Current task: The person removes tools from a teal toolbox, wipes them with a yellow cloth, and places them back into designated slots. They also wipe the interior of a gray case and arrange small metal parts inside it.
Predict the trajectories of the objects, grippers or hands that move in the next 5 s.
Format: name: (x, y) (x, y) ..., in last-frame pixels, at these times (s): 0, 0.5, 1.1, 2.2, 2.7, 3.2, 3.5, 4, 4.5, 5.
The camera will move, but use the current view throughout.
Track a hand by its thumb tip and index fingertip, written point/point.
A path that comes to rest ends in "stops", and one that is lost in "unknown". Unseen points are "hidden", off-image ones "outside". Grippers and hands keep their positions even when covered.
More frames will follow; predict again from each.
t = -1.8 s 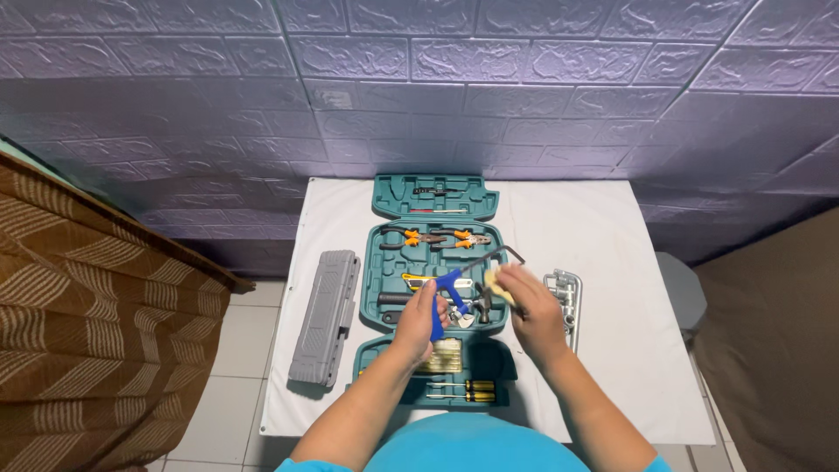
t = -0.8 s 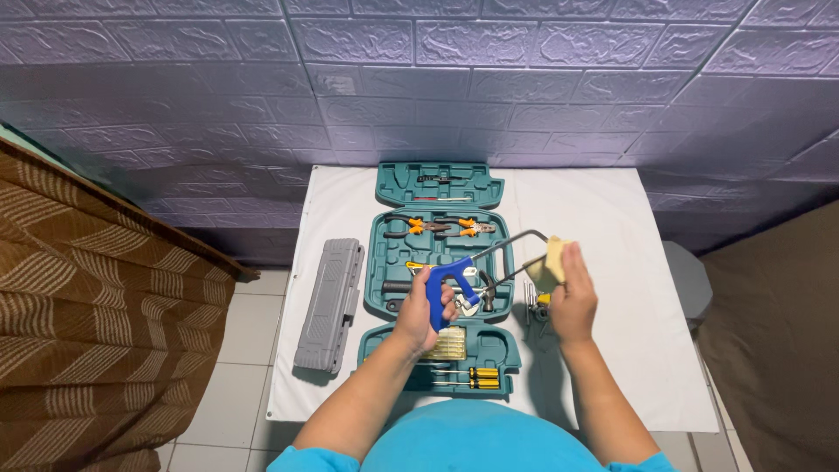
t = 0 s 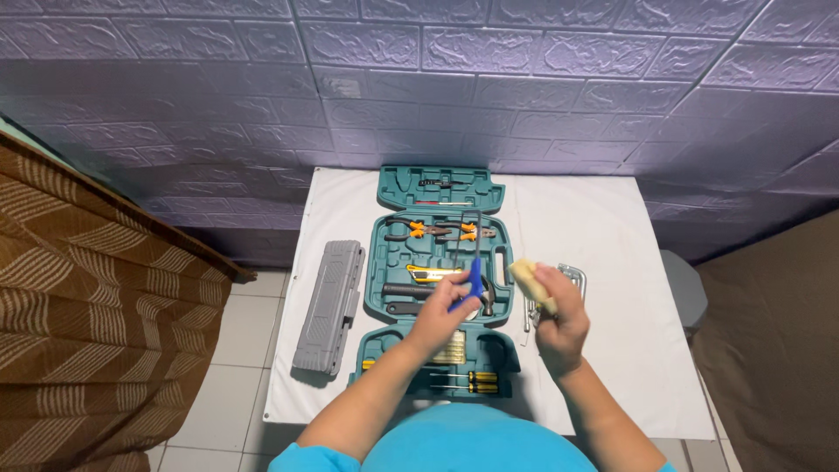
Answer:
blue-handled mini hacksaw: (475, 269) (500, 304) (500, 299) (480, 278) (478, 281) (495, 267) (481, 300) (473, 286) (423, 278) (440, 183)
yellow cloth: (531, 283) (542, 255) (540, 269) (520, 313) (510, 309) (520, 281) (515, 290) (499, 302) (501, 304) (504, 250)
left hand: (478, 302)/(471, 274) (492, 362)/(498, 318) (489, 362)/(501, 322) (477, 315)/(479, 292) (462, 292)/(473, 279) (483, 297)/(490, 282) (478, 293)/(482, 279) (464, 280)/(466, 270) (404, 241)/(420, 260) (385, 205)/(399, 216)
right hand: (539, 309)/(530, 279) (550, 270)/(536, 252) (553, 283)/(542, 255) (529, 299)/(519, 284) (524, 297)/(517, 288) (505, 287)/(513, 277) (501, 286)/(509, 290) (506, 309)/(487, 290) (484, 302)/(477, 288) (505, 206)/(504, 197)

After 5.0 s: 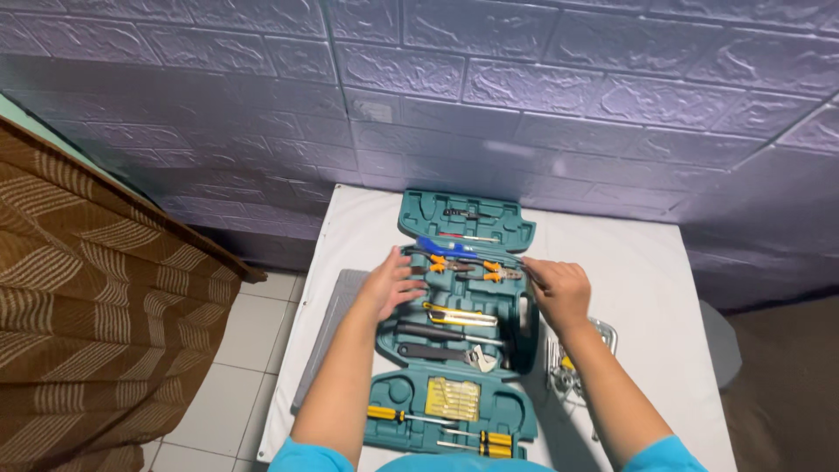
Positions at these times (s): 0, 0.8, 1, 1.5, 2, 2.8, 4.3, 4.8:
blue-handled mini hacksaw: (456, 254) (443, 221) (445, 218) (445, 221) (447, 217) (444, 225) stops
yellow cloth: (520, 312) (528, 235) hidden hidden hidden (599, 407) (523, 397) (508, 433)
small yellow hex key holder: (567, 372) (567, 372) (567, 372) (567, 372) (567, 372) (567, 372) (511, 427) (504, 434)
left hand: (395, 252)/(409, 262) (413, 225)/(405, 215) (418, 224)/(409, 212) (422, 233)/(419, 212) (425, 231)/(417, 208) (489, 396)/(499, 379) (506, 431)/(497, 378) (488, 402)/(501, 405)
right hand: (525, 272)/(525, 263) (494, 240)/(485, 233) (524, 231)/(515, 213) (523, 241)/(505, 220) (520, 239)/(503, 217) (599, 393)/(599, 384) (525, 396)/(521, 385) (516, 446)/(510, 418)

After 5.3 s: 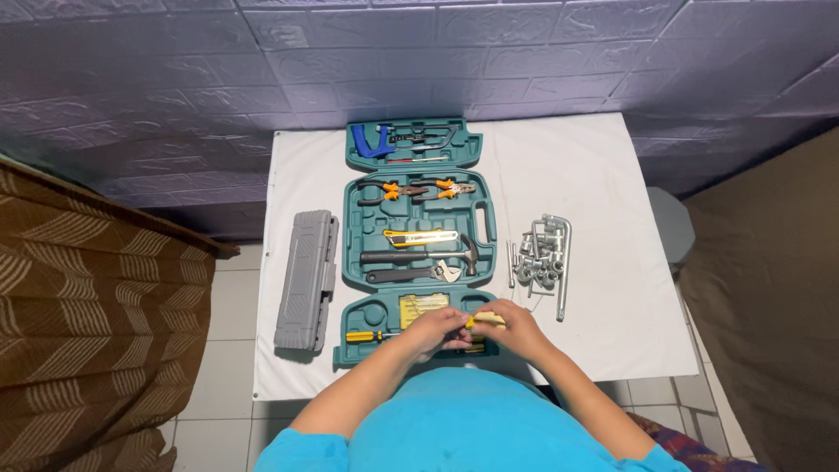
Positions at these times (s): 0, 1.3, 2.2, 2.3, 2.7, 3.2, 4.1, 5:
yellow cloth: (489, 319) (517, 318) (524, 314) (536, 313) (545, 309) (551, 296) (500, 311) (497, 315)
small yellow hex key holder: (469, 323) hidden hidden (515, 314) stops
small silver hex key: hidden (503, 312) (519, 309) (521, 308) (529, 307) stops
left hand: (463, 316)/(467, 321) (495, 314)/(496, 310) (499, 337)/(509, 326) (495, 331)/(499, 312) (484, 325)/(492, 313) (485, 322)/(491, 312) (495, 331)/(500, 329) (492, 316)/(499, 326)
right hand: (478, 331)/(477, 310) (512, 304)/(506, 307) (512, 313)/(512, 310) (522, 315)/(527, 314) (534, 309)/(542, 305) (541, 295)/(544, 300) (494, 288)/(493, 298) (492, 334)/(496, 313)

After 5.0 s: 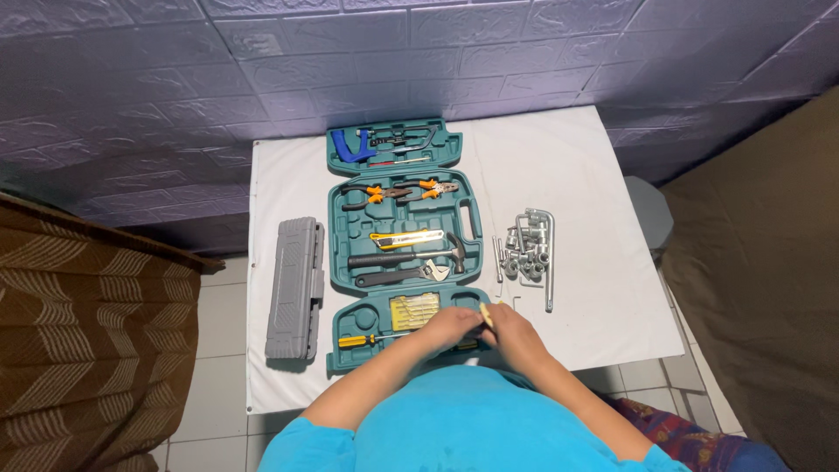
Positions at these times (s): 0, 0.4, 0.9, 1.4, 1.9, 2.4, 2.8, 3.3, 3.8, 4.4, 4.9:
yellow cloth: (486, 315) (512, 323) (527, 291) (476, 305) (466, 301) (485, 309) (529, 304) (527, 283) (538, 282) (483, 297) (481, 311)
left hand: (482, 316)/(490, 326) (478, 320)/(485, 311) (478, 321)/(482, 312) (463, 296)/(469, 298) (474, 315)/(477, 314) (470, 306)/(472, 307) (467, 314)/(471, 307) (466, 314)/(470, 310) (470, 314)/(476, 310) (476, 313)/(483, 313) (472, 309)/(476, 310)
right hand: (483, 334)/(485, 313) (514, 333)/(514, 322) (536, 298)/(537, 295) (477, 319)/(475, 297) (468, 308)/(461, 290) (482, 319)/(481, 303) (516, 308)/(526, 304) (524, 290)/(532, 289) (527, 281)/(530, 288) (485, 298)/(486, 285) (476, 326)/(476, 296)

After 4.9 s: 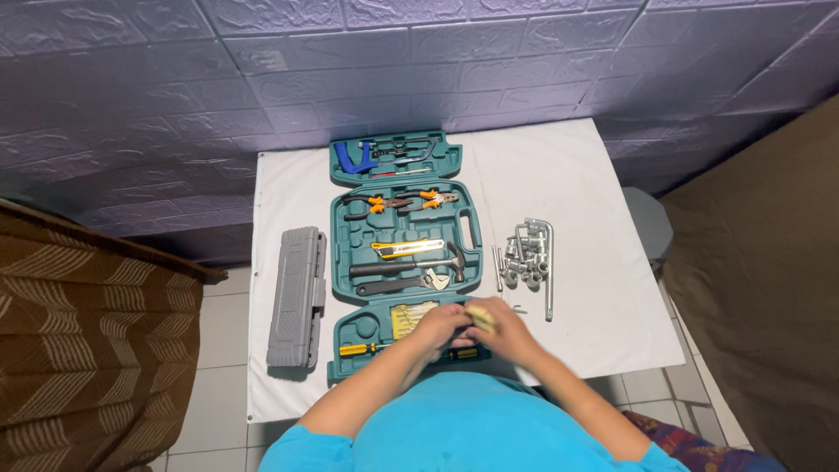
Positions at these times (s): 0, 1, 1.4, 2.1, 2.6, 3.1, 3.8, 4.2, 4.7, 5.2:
yellow cloth: (480, 317) (502, 306) (501, 304) (481, 305) (483, 323) (528, 303) (608, 301) stops
small yellow hex key holder: (504, 320) (504, 320) (504, 320) (504, 320) (504, 320) (504, 320) (513, 317) (481, 311) (467, 308) (464, 302)
left hand: (471, 316)/(475, 316) (466, 318)/(473, 309) (464, 317)/(469, 308) (477, 318)/(481, 324) (472, 320)/(476, 320) (478, 324)/(471, 305) (472, 324)/(475, 315) (473, 310)/(478, 304) (461, 309)/(471, 297) (458, 303)/(467, 293)
right hand: (475, 332)/(474, 303) (508, 308)/(503, 305) (501, 310)/(502, 303) (483, 291)/(477, 284) (491, 337)/(475, 305) (517, 304)/(522, 297) (514, 325)/(517, 317) (520, 299)/(518, 289) (502, 302)/(505, 304) (506, 301)/(501, 299)

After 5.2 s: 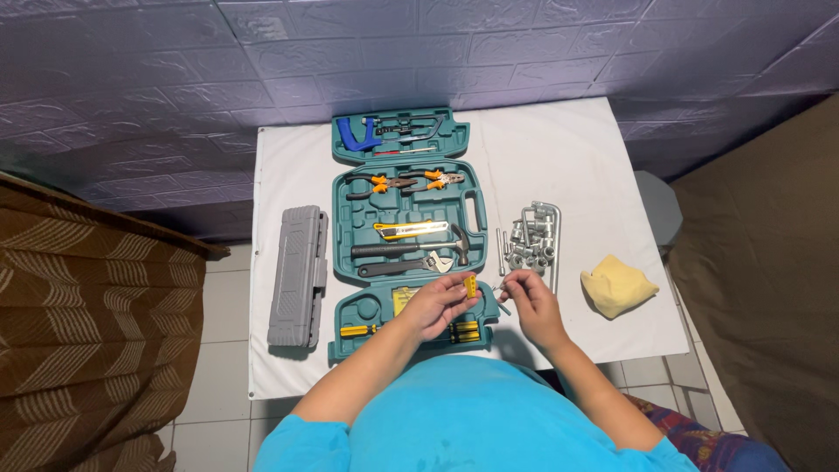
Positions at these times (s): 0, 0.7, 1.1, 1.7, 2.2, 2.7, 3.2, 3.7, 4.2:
thin silver hex key: (499, 287) (481, 300) (466, 303) hidden hidden hidden hidden hidden hidden
small silver hex key: hidden hidden (517, 293) (516, 294) (500, 295) (490, 295) (485, 296) hidden hidden
left hand: (462, 287)/(472, 277) (465, 292)/(474, 283) (454, 295)/(460, 284) (456, 291)/(461, 278) (460, 294)/(466, 283) (463, 295)/(468, 285) (463, 294)/(467, 283) (453, 291)/(454, 280) (452, 287)/(457, 278)
right hand: (511, 286)/(507, 284) (490, 306)/(485, 296) (469, 308)/(472, 302) (519, 305)/(523, 297) (511, 294)/(507, 291) (498, 296)/(496, 295) (491, 305)/(490, 292) (510, 285)/(508, 274) (522, 292)/(522, 290)

